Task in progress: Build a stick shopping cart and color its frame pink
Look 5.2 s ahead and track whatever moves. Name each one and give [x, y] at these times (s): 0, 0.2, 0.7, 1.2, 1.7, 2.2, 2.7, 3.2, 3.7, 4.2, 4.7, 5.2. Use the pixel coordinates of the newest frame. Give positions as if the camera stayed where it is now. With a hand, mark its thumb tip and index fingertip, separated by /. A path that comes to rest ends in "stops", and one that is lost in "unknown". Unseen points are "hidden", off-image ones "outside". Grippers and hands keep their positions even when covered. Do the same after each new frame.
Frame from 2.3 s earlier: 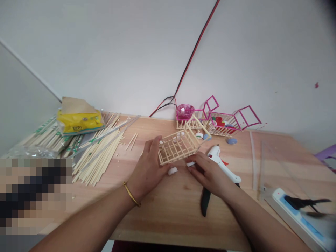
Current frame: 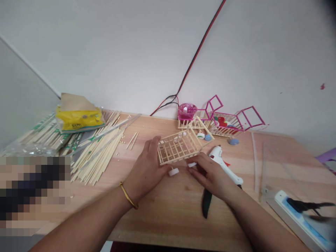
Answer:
unpainted stick cart basket: [180, 147] [180, 146] [179, 146] [180, 146] [179, 146] [181, 145] [188, 141] [196, 155] [200, 149] [195, 163] [189, 165] [183, 156]
left hand: [169, 163]/[164, 138] [169, 164]/[164, 138] [171, 165]/[164, 139] [171, 166]/[164, 138] [171, 166]/[163, 136] [172, 165]/[164, 135] [177, 164]/[168, 135] [186, 182]/[182, 144] [167, 158]/[175, 146] [170, 156]/[171, 152] [180, 169]/[171, 162] [181, 158]/[170, 155]
right hand: [192, 168]/[187, 164] [192, 169]/[187, 164] [191, 168]/[186, 164] [192, 167]/[187, 164] [192, 168]/[187, 164] [192, 167]/[188, 163] [199, 165]/[206, 146] [209, 155]/[203, 148] [230, 145]/[211, 147] [216, 155]/[203, 149] [208, 162]/[198, 146] [187, 188]/[199, 138]

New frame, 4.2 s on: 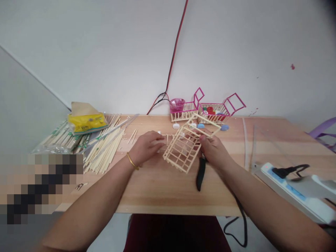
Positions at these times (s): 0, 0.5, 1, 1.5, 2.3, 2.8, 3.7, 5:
unpainted stick cart basket: [185, 146] [178, 147] [174, 141] [175, 139] [173, 140] stops
left hand: [163, 143]/[165, 140] [172, 150]/[164, 147] [171, 142]/[164, 142] [171, 139]/[166, 140] [170, 140]/[164, 135] [169, 139]/[164, 136] [166, 137]/[164, 132] [166, 136]/[166, 136]
right hand: [199, 135]/[191, 134] [191, 140]/[186, 132] [180, 167]/[185, 124] [178, 162]/[182, 125] [178, 163]/[180, 128] [178, 163]/[180, 128] [178, 159]/[179, 130] [179, 160]/[179, 132]

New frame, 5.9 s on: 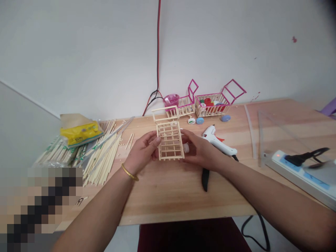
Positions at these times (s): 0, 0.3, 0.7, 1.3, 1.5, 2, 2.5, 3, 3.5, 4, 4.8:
right hand: [180, 158]/[177, 130] [181, 158]/[178, 131] [181, 158]/[176, 131] [182, 159]/[176, 132] [182, 158]/[177, 132] [182, 158]/[176, 137] stops

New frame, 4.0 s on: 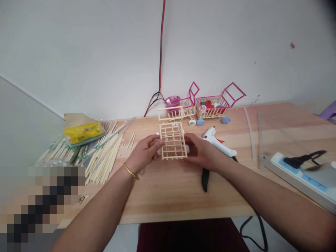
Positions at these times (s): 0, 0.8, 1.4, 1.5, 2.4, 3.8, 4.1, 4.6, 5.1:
unpainted stick cart basket: [173, 139] [172, 139] [172, 140] [173, 140] [173, 140] [162, 147] [162, 146] [158, 155] [159, 156]
stick chassis with white wheels: [173, 142] [172, 142] [172, 142] [173, 142] [173, 142] [170, 147] [170, 146] [173, 152] [173, 154]
left hand: [166, 140]/[164, 140] [166, 140]/[165, 140] [166, 140]/[165, 140] [166, 140]/[164, 140] [167, 140]/[165, 141] [155, 145]/[159, 142] [154, 144]/[159, 141] [149, 150]/[156, 144] [150, 149]/[157, 144]
right hand: [183, 158]/[178, 138] [183, 159]/[179, 138] [183, 159]/[178, 137] [183, 159]/[178, 137] [183, 159]/[179, 139] [182, 165]/[176, 150] [182, 164]/[175, 150] [177, 173]/[171, 164] [177, 172]/[170, 168]

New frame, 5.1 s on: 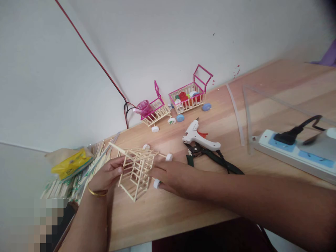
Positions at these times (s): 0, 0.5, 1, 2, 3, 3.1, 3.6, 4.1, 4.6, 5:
unpainted stick cart basket: [136, 172] [141, 170] [139, 167] [151, 154] [148, 153] [147, 154] [148, 151] [148, 152] [148, 152] [150, 151]
stick chassis with white wheels: [152, 166] [152, 163] [151, 163] [154, 152] [148, 154] stops
left hand: [123, 169]/[135, 159] [129, 169]/[136, 155] [128, 165]/[137, 156] [137, 158]/[141, 150] [136, 154]/[142, 150] [136, 154]/[142, 150] [139, 160]/[144, 152] [139, 162]/[145, 155] [135, 169]/[142, 152] [140, 171]/[144, 153]
right hand: [158, 185]/[150, 183] [163, 182]/[157, 175] [163, 183]/[159, 174] [171, 164]/[166, 158] [160, 178]/[151, 163] [160, 177]/[151, 167] [161, 172]/[154, 167] [162, 172]/[155, 168] [161, 171]/[160, 168] [161, 170]/[159, 168]

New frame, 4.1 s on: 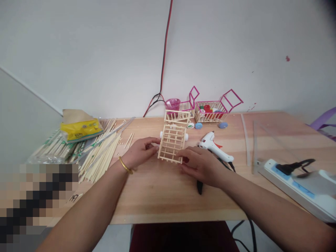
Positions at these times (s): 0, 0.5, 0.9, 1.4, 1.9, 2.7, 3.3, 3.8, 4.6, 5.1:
left hand: [161, 148]/[164, 144] [162, 152]/[164, 141] [162, 156]/[164, 142] stops

